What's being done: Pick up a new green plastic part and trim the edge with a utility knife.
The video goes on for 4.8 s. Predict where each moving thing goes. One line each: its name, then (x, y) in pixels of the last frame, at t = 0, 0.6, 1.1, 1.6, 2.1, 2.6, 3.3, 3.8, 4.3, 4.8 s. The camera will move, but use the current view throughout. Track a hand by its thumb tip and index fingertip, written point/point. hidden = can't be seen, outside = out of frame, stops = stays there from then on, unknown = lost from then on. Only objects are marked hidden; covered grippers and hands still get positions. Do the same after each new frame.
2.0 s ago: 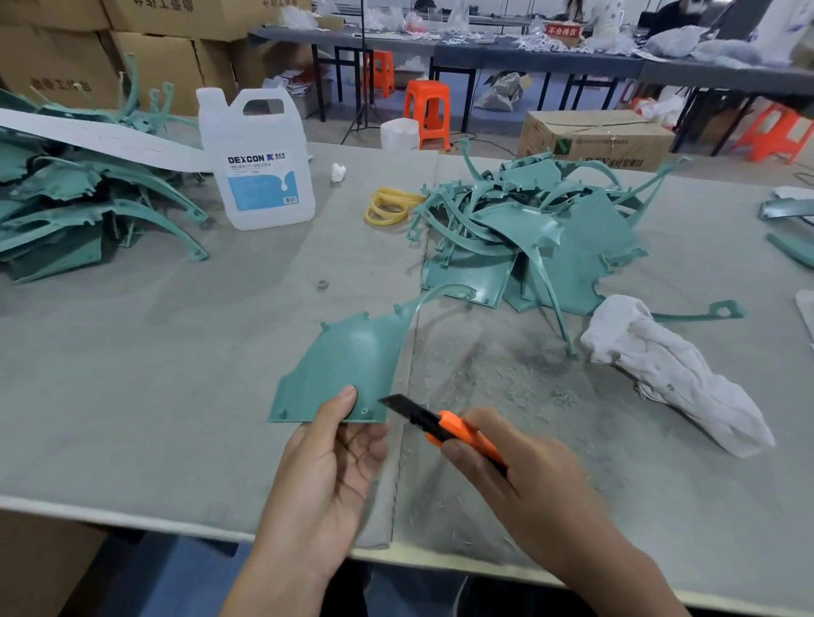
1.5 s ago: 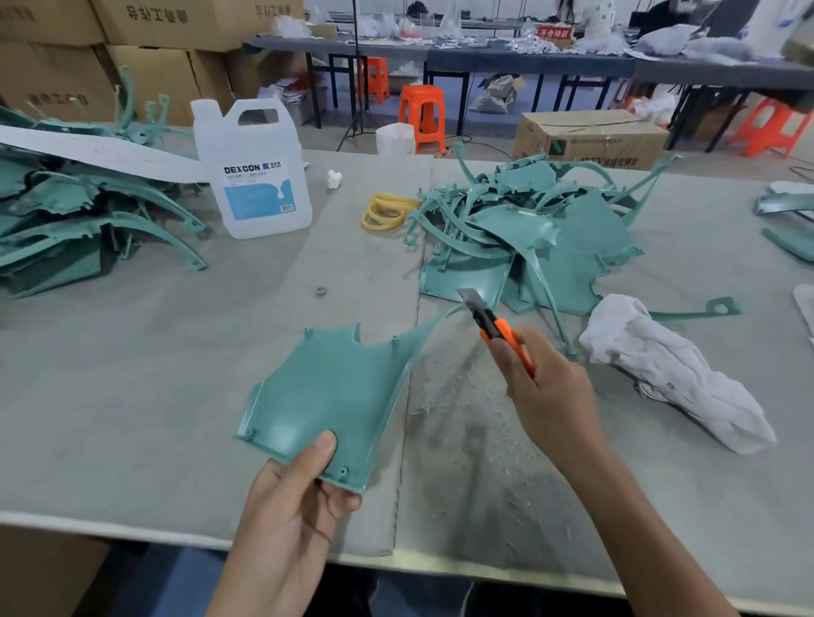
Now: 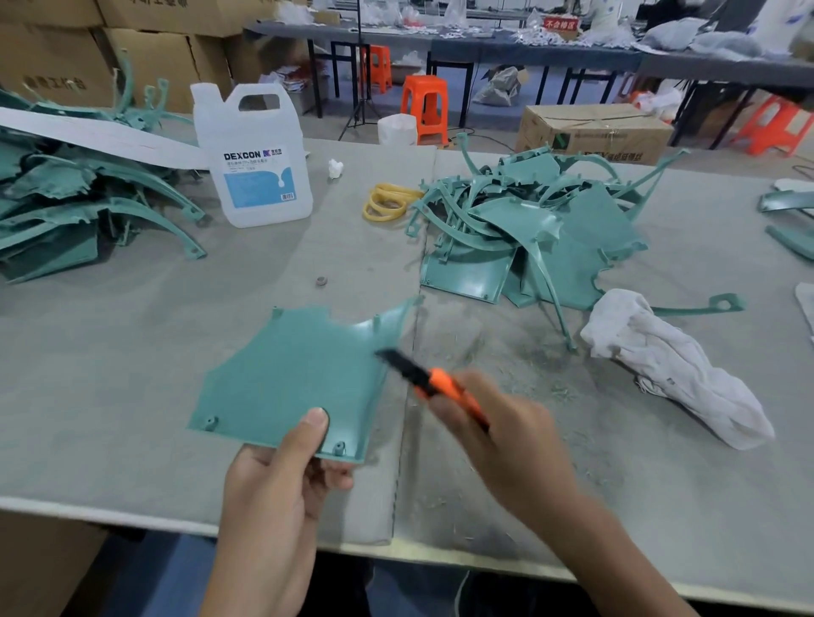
green plastic part: (299, 378) (336, 419) (379, 421) (368, 414) (346, 426) (343, 421) (216, 408) (275, 370) (204, 459) (211, 459)
orange utility knife: (440, 384) (521, 357) (488, 382) (458, 408) (516, 336) (435, 369) (470, 371) (506, 365) (472, 362) (459, 388)
left hand: (323, 415)/(335, 394) (330, 480)/(347, 481) (423, 439)/(402, 390) (385, 421)/(384, 385) (359, 421)/(359, 389) (376, 419)/(386, 371) (354, 405)/(344, 382) (356, 425)/(348, 397) (413, 407)/(411, 389) (403, 399)/(403, 381)
right hand: (440, 408)/(442, 401) (488, 319)/(484, 321) (454, 350)/(453, 354) (457, 428)/(466, 432) (510, 344)/(509, 372) (426, 382)/(425, 383) (473, 385)/(481, 389) (466, 362)/(469, 370) (431, 369)/(446, 370) (458, 396)/(455, 401)

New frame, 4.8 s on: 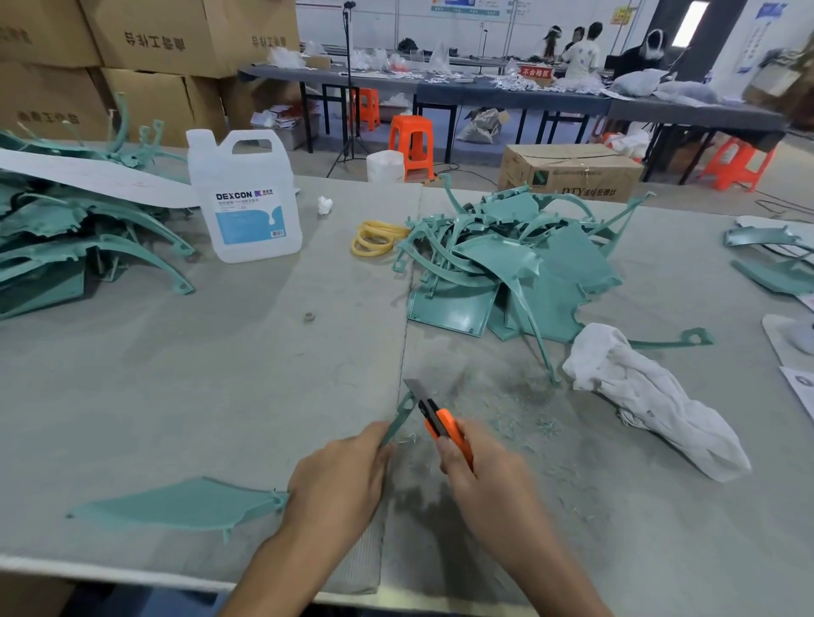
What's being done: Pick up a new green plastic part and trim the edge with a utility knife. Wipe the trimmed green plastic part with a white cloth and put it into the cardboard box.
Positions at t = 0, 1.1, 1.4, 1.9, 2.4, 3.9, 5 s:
green plastic part: (191, 506) (261, 508) (254, 510) (276, 510) (279, 508) (399, 389) (366, 468)
orange utility knife: (444, 426) (550, 452) stops
white cloth: (654, 397) (638, 388) (643, 393) (657, 338) (469, 457) (378, 437) (408, 379)
left hand: (389, 437)/(389, 419) (409, 413)/(424, 403) (398, 393)/(392, 359) (269, 526)/(240, 452) (267, 561)/(259, 430) (298, 405)/(360, 411) (361, 426)/(376, 415)
right hand: (443, 434)/(440, 438) (591, 387)/(615, 349) (632, 415)/(627, 378) (660, 343)/(651, 369) (481, 483)/(464, 457) (338, 446)/(318, 426) (438, 363)/(404, 382)

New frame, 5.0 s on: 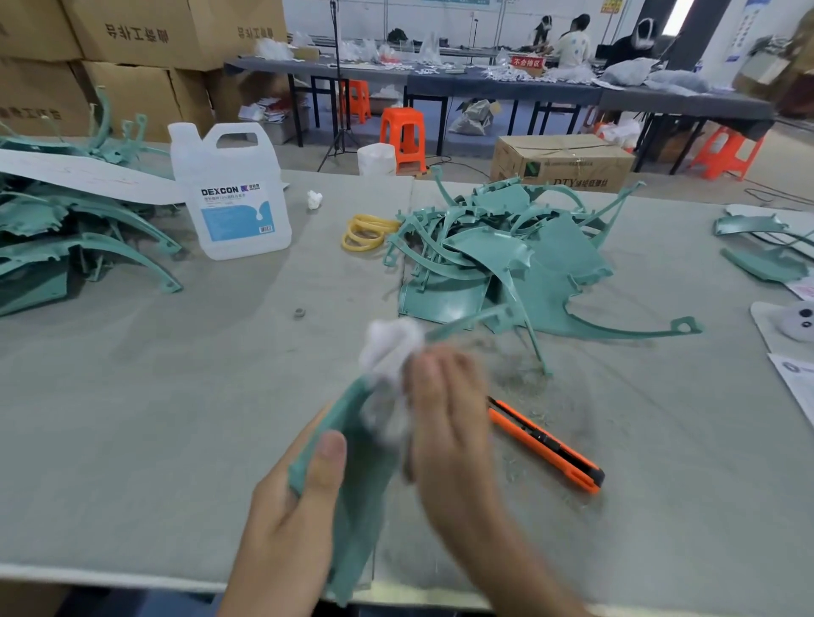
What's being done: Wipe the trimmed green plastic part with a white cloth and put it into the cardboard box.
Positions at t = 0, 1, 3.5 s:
green plastic part: (356, 464) (330, 406) hidden
white cloth: (392, 375) (416, 377) hidden
left hand: (349, 423)/(366, 411) (232, 402)/(315, 350) unknown
right hand: (428, 358)/(394, 377) (427, 384)/(422, 387) unknown

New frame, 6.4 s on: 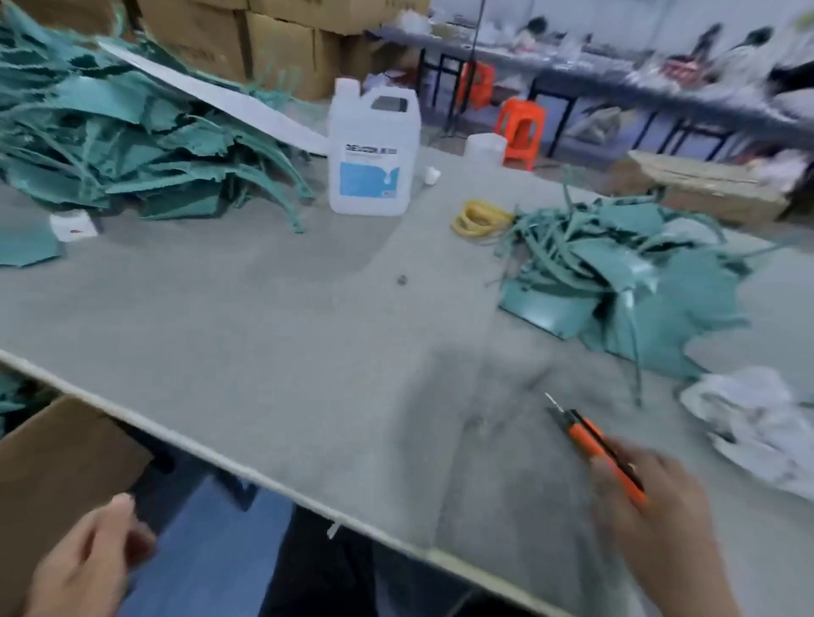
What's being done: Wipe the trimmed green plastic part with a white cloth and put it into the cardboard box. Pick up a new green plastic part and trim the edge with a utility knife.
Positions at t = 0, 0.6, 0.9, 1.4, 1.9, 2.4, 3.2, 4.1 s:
orange utility knife: hidden (623, 447) (624, 449) (661, 446) (657, 398) (607, 398) (539, 437) (570, 393)
green plastic part: (617, 265) (617, 265) (616, 264) (569, 201) (523, 387) (498, 400) (485, 351) (494, 361)

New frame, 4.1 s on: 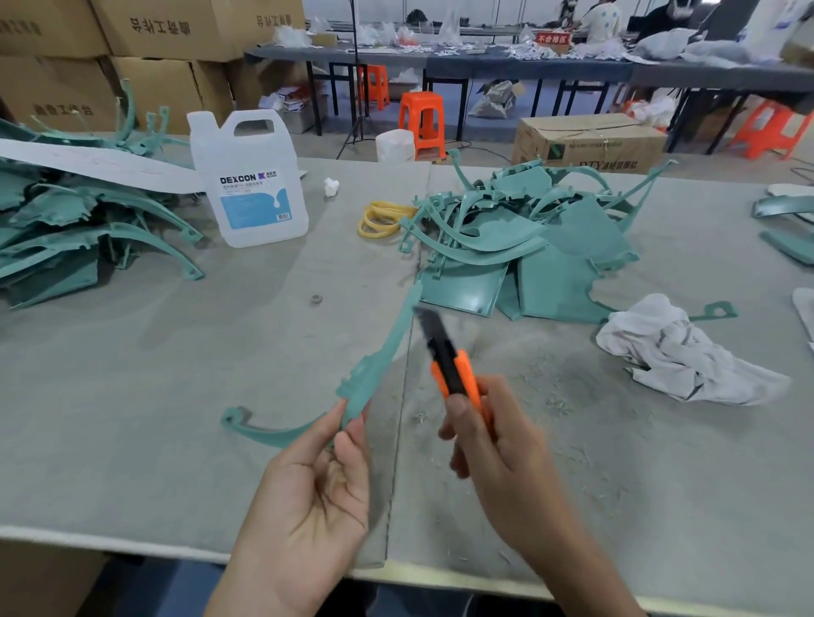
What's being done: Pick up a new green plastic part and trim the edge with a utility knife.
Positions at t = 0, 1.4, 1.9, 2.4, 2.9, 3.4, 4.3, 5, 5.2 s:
orange utility knife: (455, 378) (475, 359) (431, 428) (472, 378) (453, 398) (445, 416) (493, 352) (477, 366) (479, 366)
green plastic part: (373, 369) (377, 375) (370, 351) (379, 361) (352, 375) (340, 391) (361, 436) (360, 424) (380, 420)
left hand: (340, 477)/(380, 389) (370, 409)/(391, 402) (351, 387)/(374, 384) (340, 461)/(366, 390) (318, 489)/(352, 409) (313, 502)/(347, 431) (333, 563)/(368, 489) (374, 495)/(377, 465) (428, 520)/(375, 547)
right hand: (454, 408)/(446, 406) (460, 371)/(450, 371) (436, 457)/(426, 448) (474, 401)/(467, 422) (453, 412)/(450, 425) (448, 445)/(448, 442) (493, 356)/(478, 378) (425, 389)/(438, 403) (436, 395)/(448, 408)

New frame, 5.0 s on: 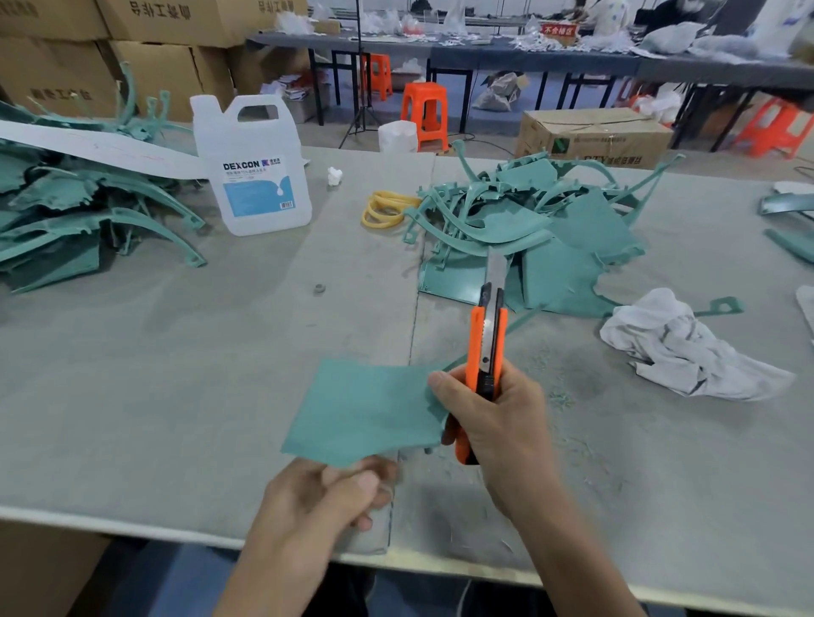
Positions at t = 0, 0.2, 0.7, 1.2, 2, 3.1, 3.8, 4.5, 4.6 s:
orange utility knife: (485, 356) (486, 357) (474, 399) (484, 476) (496, 429) (474, 389) (487, 362) (479, 359) (480, 350)
green plastic part: (369, 410) (386, 408) (397, 412) (402, 410) (405, 391) (409, 352) (413, 343) stops
left hand: (381, 481)/(384, 452) (434, 506)/(380, 532) (383, 491)/(385, 429) (395, 478)/(389, 421) (410, 434)/(399, 390) (413, 387)/(402, 347) (436, 370)/(408, 348) stops
right hand: (432, 379)/(445, 392) (442, 385)/(454, 398) (473, 412)/(471, 412) (496, 500)/(483, 449) (500, 444)/(497, 421) (482, 397)/(476, 383) (494, 369)/(485, 359) (487, 367)/(486, 364) (487, 358)/(480, 353)

